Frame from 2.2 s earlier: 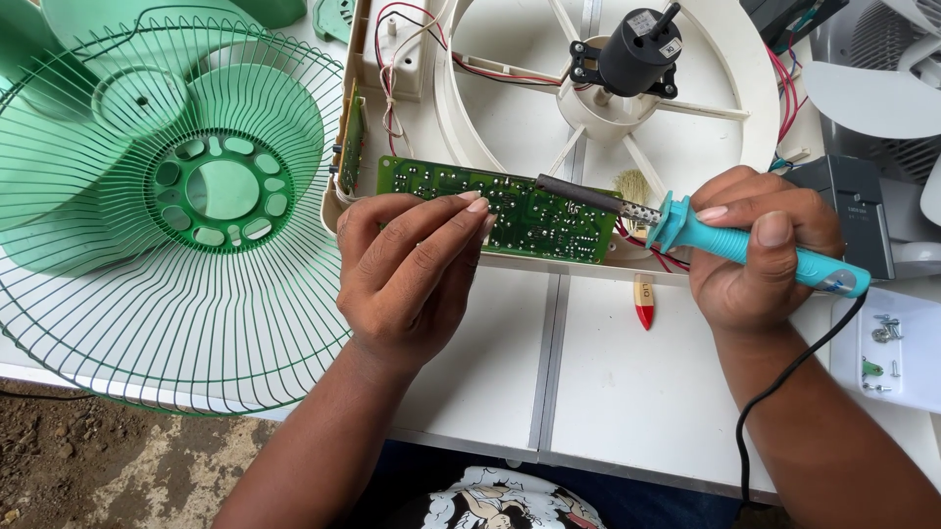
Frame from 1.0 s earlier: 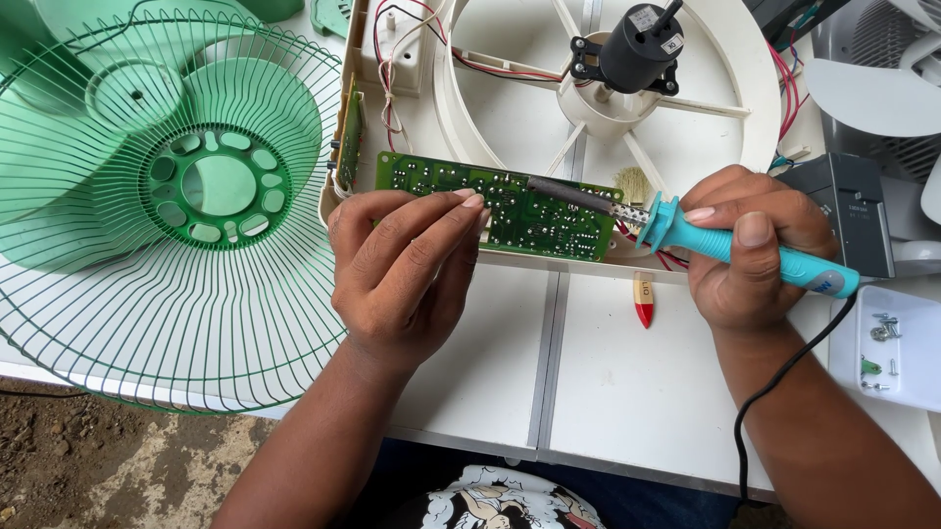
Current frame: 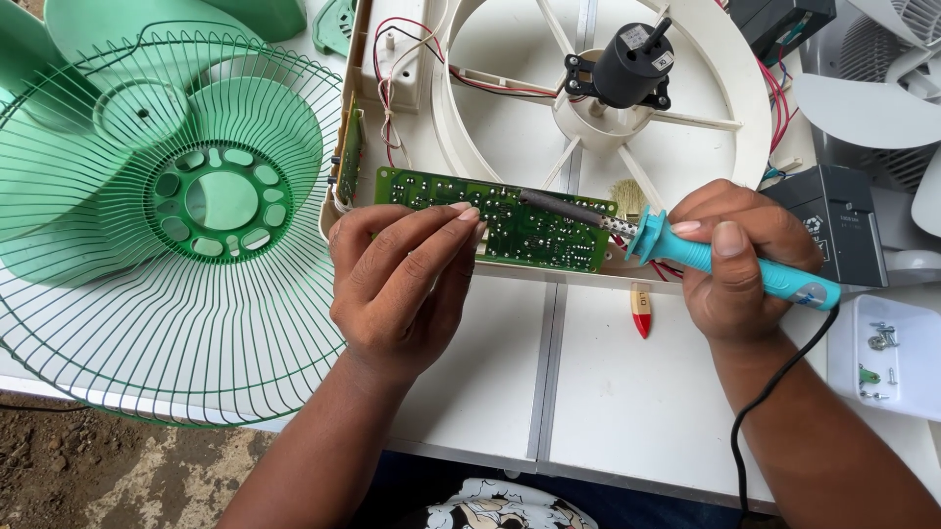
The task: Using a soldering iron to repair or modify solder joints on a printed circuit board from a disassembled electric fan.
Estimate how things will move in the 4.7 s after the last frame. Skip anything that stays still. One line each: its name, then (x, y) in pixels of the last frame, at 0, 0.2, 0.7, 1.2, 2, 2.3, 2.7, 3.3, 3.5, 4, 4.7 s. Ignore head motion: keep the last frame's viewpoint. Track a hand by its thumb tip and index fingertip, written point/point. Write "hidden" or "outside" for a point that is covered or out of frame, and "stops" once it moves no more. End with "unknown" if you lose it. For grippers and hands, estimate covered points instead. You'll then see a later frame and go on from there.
turquoise soldering iron: (678, 247) (678, 245) (738, 212) (750, 212) (760, 225) (757, 230) (754, 231) (749, 232) (748, 238) (766, 234) (762, 232)
thin solder wire: hidden hidden (508, 186) (532, 186) (573, 187) hidden hidden hidden hidden hidden hidden
left hand: (474, 226)/(472, 220) (466, 225)/(467, 218) (477, 218)/(473, 212) (528, 140)/(528, 127) (548, 211)/(554, 198) (551, 214)/(555, 206) (552, 214)/(556, 205) (550, 212)/(554, 206) stops
right hand: (722, 226)/(692, 234) (722, 224)/(696, 235) (856, 184)/(761, 205) (864, 183)/(769, 208) (878, 195)/(787, 218) (873, 199)/(782, 223) (867, 200)/(778, 226) (846, 198)/(771, 232) (855, 210)/(775, 235) (884, 199)/(793, 226) (881, 196)/(785, 224)

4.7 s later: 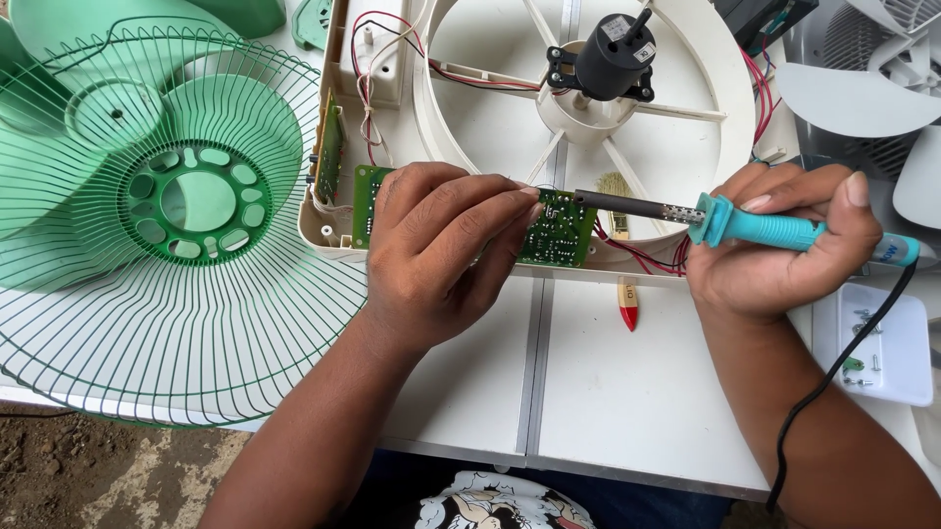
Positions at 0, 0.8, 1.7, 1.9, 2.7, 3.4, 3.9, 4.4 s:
turquoise soldering iron: (743, 223) (727, 228) (720, 228) (723, 229) (664, 183) (733, 188) (701, 157) (642, 158)
green circuit board: (475, 217) (475, 217) (475, 217) (475, 217) (473, 220) (501, 222) (513, 200) (497, 190)
thin solder wire: hidden hidden (520, 178) (482, 160) (452, 169) hidden hidden hidden
left hand: (522, 204)/(528, 199) (525, 206)/(527, 200) (491, 197)/(488, 192) (448, 182)/(444, 183) (412, 155)/(407, 161) (438, 156)/(432, 152) (503, 174)/(500, 181) (484, 169)/(483, 183)
right hand: (857, 186)/(765, 215) (820, 191)/(755, 225) (807, 194)/(753, 222) (859, 223)/(751, 219) (648, 223)/(642, 175) (780, 233)/(764, 159) (722, 177)/(704, 129) (658, 172)/(646, 132)

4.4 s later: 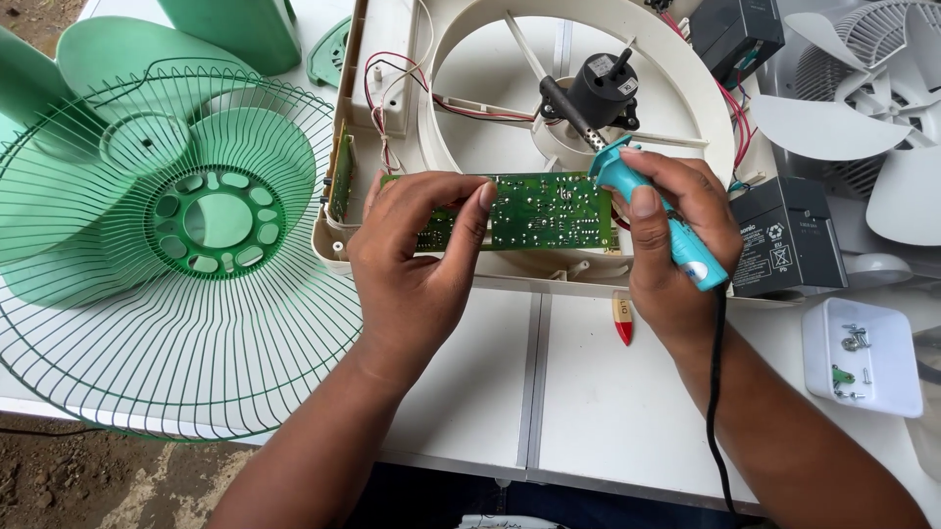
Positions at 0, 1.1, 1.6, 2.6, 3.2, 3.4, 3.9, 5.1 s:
turquoise soldering iron: (629, 181) (673, 242) (700, 200) (714, 255) (734, 181) (715, 218) (692, 232) (724, 235)
left hand: (485, 190)/(484, 203) (479, 203)/(506, 198) (471, 203)/(512, 207) (481, 202)/(506, 193) (458, 219)/(501, 190) (499, 211)/(507, 189) (485, 201)/(495, 163) (468, 210)/(515, 180)
right hand: (643, 193)/(633, 157) (780, 284)/(707, 207) (799, 227)/(726, 192) (777, 278)/(730, 226) (784, 251)/(739, 209) (786, 231)/(728, 227) (744, 263)/(732, 227) (841, 254)/(757, 225)

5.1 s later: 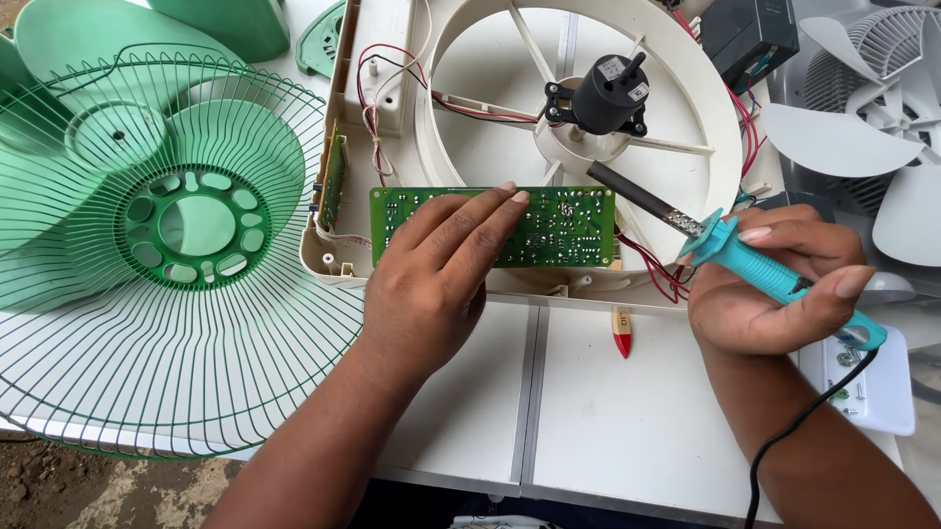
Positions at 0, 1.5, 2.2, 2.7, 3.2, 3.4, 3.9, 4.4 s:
turquoise soldering iron: (732, 254) (720, 270) (715, 278) (708, 275) stops
left hand: (467, 224)/(518, 195) (497, 234)/(531, 210) (495, 229)/(527, 210) (492, 232)/(529, 210) (491, 236)/(529, 210) (493, 234)/(530, 211) (489, 232)/(526, 208) (483, 230)/(524, 205)
right hand: (857, 283)/(766, 244) (836, 288)/(744, 262) (830, 294)/(744, 267) (817, 287)/(741, 275) (822, 277)/(739, 267) (811, 267)/(737, 266) (802, 265)/(731, 268) (814, 276)/(737, 272)

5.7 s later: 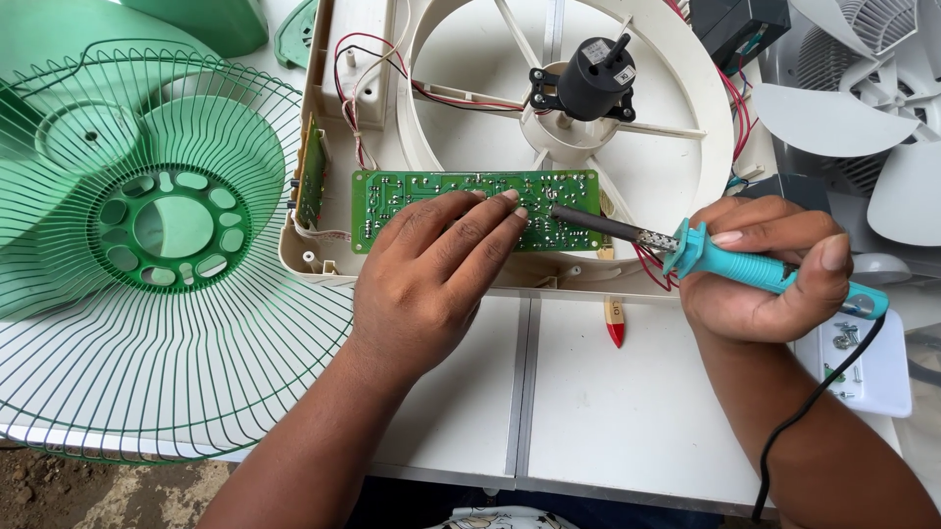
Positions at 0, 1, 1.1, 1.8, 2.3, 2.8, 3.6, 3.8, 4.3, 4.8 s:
left hand: (491, 233)/(517, 212) (490, 232)/(515, 210) (490, 230)/(515, 212) (444, 229)/(506, 207) (479, 231)/(509, 218) (477, 231)/(507, 219) stops
right hand: (839, 253)/(748, 253) (840, 243)/(758, 259) (840, 242)/(758, 260) (843, 249)/(760, 256) (846, 248)/(759, 254) (841, 253)/(751, 249) (840, 253)/(756, 247) (837, 255)/(753, 252) (834, 247)/(747, 251) (841, 230)/(739, 244)

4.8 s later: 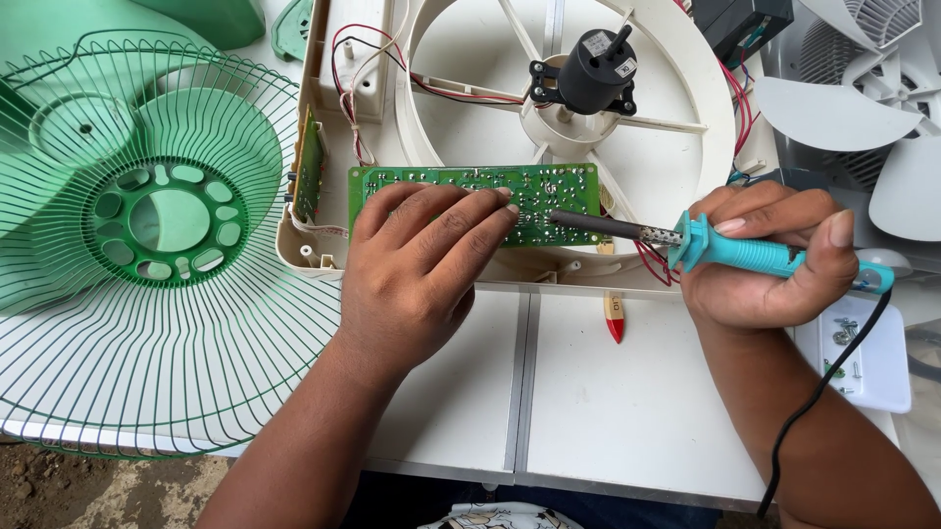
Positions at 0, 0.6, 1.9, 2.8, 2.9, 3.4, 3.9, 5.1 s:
left hand: (468, 226)/(510, 214) (467, 224)/(508, 214) (471, 224)/(508, 212) (459, 219)/(502, 206) (455, 215)/(499, 200) (471, 219)/(506, 194) (472, 216)/(506, 203) (454, 216)/(500, 200)
right hand: (843, 225)/(740, 239) (846, 230)/(745, 243) (839, 235)/(742, 246) (835, 233)/(743, 250) (837, 234)/(744, 251) (846, 228)/(750, 234) (845, 224)/(746, 237) (825, 212)/(734, 227)

